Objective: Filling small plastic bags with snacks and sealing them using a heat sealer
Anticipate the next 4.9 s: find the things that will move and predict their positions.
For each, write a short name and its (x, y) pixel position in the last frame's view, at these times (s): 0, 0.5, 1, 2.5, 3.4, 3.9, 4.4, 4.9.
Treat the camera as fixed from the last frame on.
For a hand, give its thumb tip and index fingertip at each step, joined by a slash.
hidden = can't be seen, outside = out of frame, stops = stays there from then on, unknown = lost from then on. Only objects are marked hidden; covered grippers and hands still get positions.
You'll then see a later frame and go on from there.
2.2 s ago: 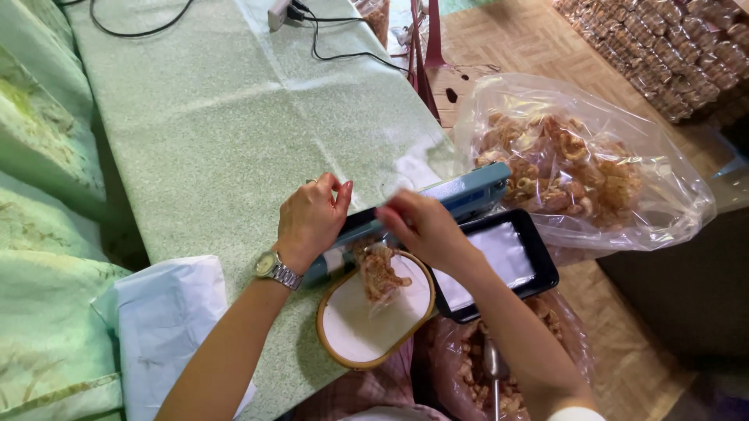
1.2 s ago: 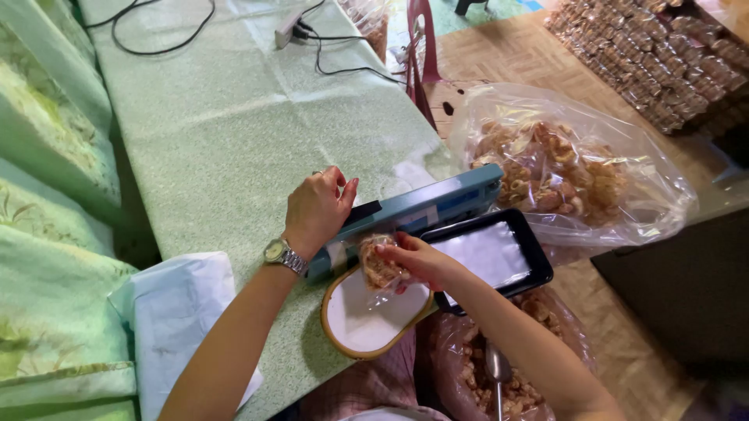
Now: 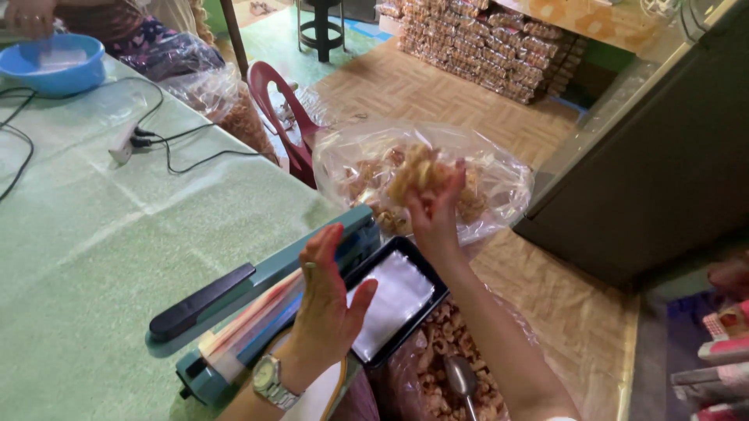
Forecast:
small clear snack bag: hidden hidden (378, 302) (453, 320) (384, 387) (384, 385) (387, 384) (409, 378)
metal scoop: (461, 377) (461, 377) (461, 377) (461, 377) (463, 364) (444, 377) (455, 388) (454, 379)
left hand: (377, 281)/(341, 228) (353, 311)/(356, 295) (348, 320)/(347, 324) (444, 347)/(432, 344) (380, 383)/(385, 373) (385, 385)/(387, 372) (385, 385)/(389, 375) (409, 377)/(413, 366)
right hand: (406, 196)/(456, 163) (386, 266)/(385, 259) (374, 335)/(373, 317) (461, 346)/(464, 317) (489, 381)/(486, 365) (469, 386)/(457, 373) (478, 385)/(467, 377) (485, 397)/(481, 381)

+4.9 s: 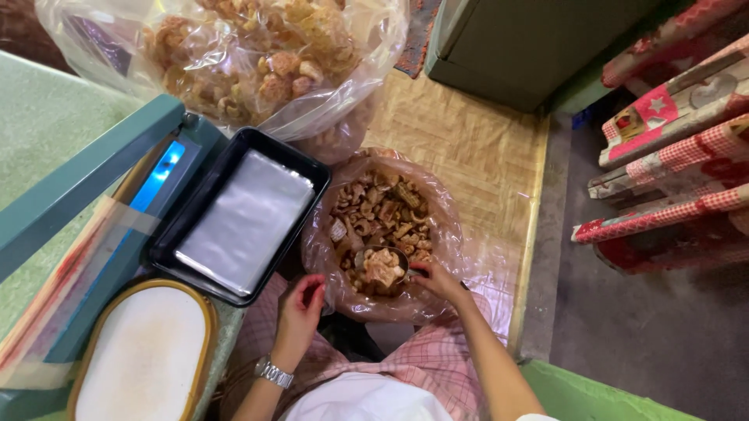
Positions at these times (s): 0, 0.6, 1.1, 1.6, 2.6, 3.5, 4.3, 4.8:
small clear snack bag: (323, 295) (364, 263) (381, 261) (385, 261) (381, 266) (391, 288) (391, 285) (385, 281)
metal scoop: (384, 270) (405, 267) (409, 259) (406, 261) hidden (370, 280) stops
pale snack piece: hidden hidden hidden hidden hidden (396, 286) (402, 275) (420, 231)
left hand: (323, 293)/(325, 281) (362, 259)/(364, 253) (379, 253)/(381, 248) (382, 255)/(382, 251) (367, 248)/(364, 235) (387, 333)/(397, 286) (399, 333)/(399, 275) (382, 324)/(387, 278)
right hand: (414, 279)/(409, 264) (431, 291)/(429, 275) (439, 280)/(438, 271) (438, 268)/(438, 274) (388, 269)/(394, 265) (415, 296)/(407, 277) (413, 291)/(414, 272) (428, 246)/(429, 236)

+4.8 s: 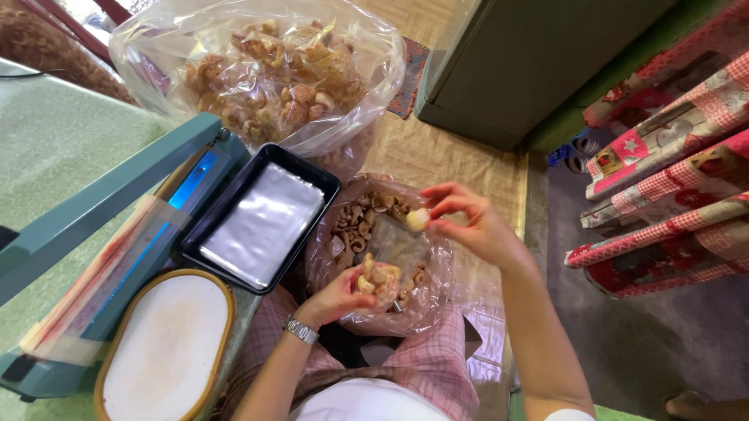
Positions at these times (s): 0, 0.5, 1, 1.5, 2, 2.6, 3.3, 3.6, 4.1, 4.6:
small clear snack bag: (385, 271) (360, 258) (244, 267) (129, 332) (99, 353) (90, 397) (147, 318) (147, 310) (160, 296) (161, 299)
teal heat sealer: (119, 251) (119, 251) (119, 251) (119, 251) (119, 251) (119, 251) (119, 251) (119, 251) (119, 251) (137, 235)
left hand: (383, 308)/(387, 270) (340, 276)/(353, 226) (209, 330)/(212, 250) (76, 389)/(94, 326) (100, 378)/(61, 337) (63, 393)/(35, 406) (70, 312)/(58, 324) (65, 300)/(28, 305) (70, 300)/(81, 296) (52, 282)/(57, 301)
right hand: (425, 232)/(426, 224) (377, 310)/(385, 219) (262, 312)/(282, 236) (180, 308)/(148, 288) (130, 333)/(96, 323) (123, 356)/(110, 351) (110, 277)/(112, 271) (107, 257)/(115, 253) (63, 272)/(55, 267) outside

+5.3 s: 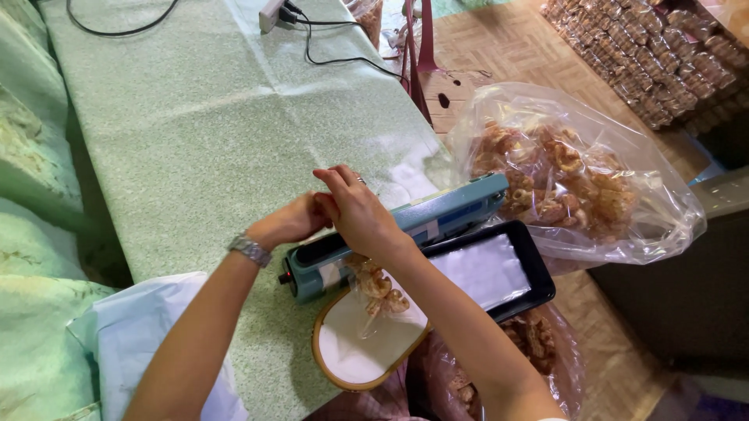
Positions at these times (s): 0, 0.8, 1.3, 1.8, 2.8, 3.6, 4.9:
small clear snack bag: (378, 292) (378, 299) (378, 295) (375, 297) (593, 202) hidden hidden
small clear snack bag: hidden hidden hidden hidden hidden (482, 280) (458, 378)
metal scoop: (479, 375) (479, 375) (479, 375) (479, 375) (479, 375) (479, 375) (512, 369)
left hand: (333, 226)/(333, 225) (341, 211)/(326, 220) (343, 215)/(328, 224) (366, 205)/(349, 207) (473, 323)/(485, 307) (440, 298)/(451, 284) (454, 377)/(458, 373)
right hand: (319, 198)/(313, 174) (400, 277)/(403, 288) (377, 287)/(376, 269) (375, 306)/(369, 273) (583, 235)/(591, 210) (465, 301)/(471, 298) (534, 393)/(534, 388)

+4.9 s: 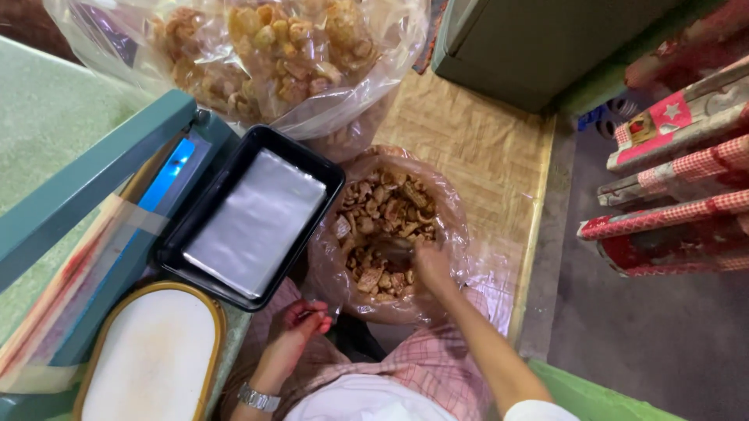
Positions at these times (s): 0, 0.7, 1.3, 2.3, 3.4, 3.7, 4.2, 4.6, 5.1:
small clear snack bag: (326, 313) (308, 311) (307, 311) (358, 273) (381, 268) (386, 272) (380, 271) (363, 262) (366, 273)
metal scoop: (394, 250) (373, 270) (367, 277) (396, 268) (416, 271) (418, 272) (419, 278) (404, 269) (381, 319)
left hand: (321, 317)/(325, 309) (305, 313)/(308, 302) (304, 315)/(307, 304) (355, 274)/(359, 269) (378, 262)/(377, 260) (380, 265)/(380, 260) (371, 265)/(371, 260) (347, 255)/(344, 253) (358, 253)/(357, 251)
right hand: (420, 256)/(419, 252) (396, 265)/(388, 265) (390, 279)/(384, 272) (422, 288)/(420, 274) (451, 266)/(451, 273) (445, 270)/(445, 277) (449, 279)/(449, 285) (412, 279)/(418, 283) (384, 278)/(383, 273)

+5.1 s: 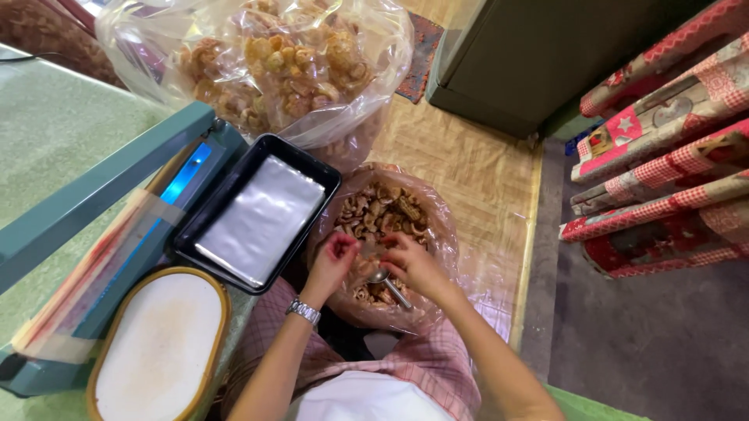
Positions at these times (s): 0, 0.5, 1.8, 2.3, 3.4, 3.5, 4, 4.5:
small clear snack bag: (366, 264) (376, 279) (387, 269) (374, 269) (286, 289) (231, 307) (129, 338) (88, 373)
left hand: (360, 246)/(358, 244) (363, 301)/(382, 292) (368, 292)/(360, 247) (375, 301)/(343, 238) (295, 335)/(246, 263) (266, 351)/(190, 275) (87, 380)/(94, 323) (75, 412)/(42, 360)
right hand: (383, 268)/(383, 263) (393, 250)/(393, 256) (415, 270)/(412, 267) (400, 243)/(380, 249) (289, 324)/(298, 253) (243, 345)/(253, 259) (185, 309)/(142, 286) (134, 359)/(105, 340)

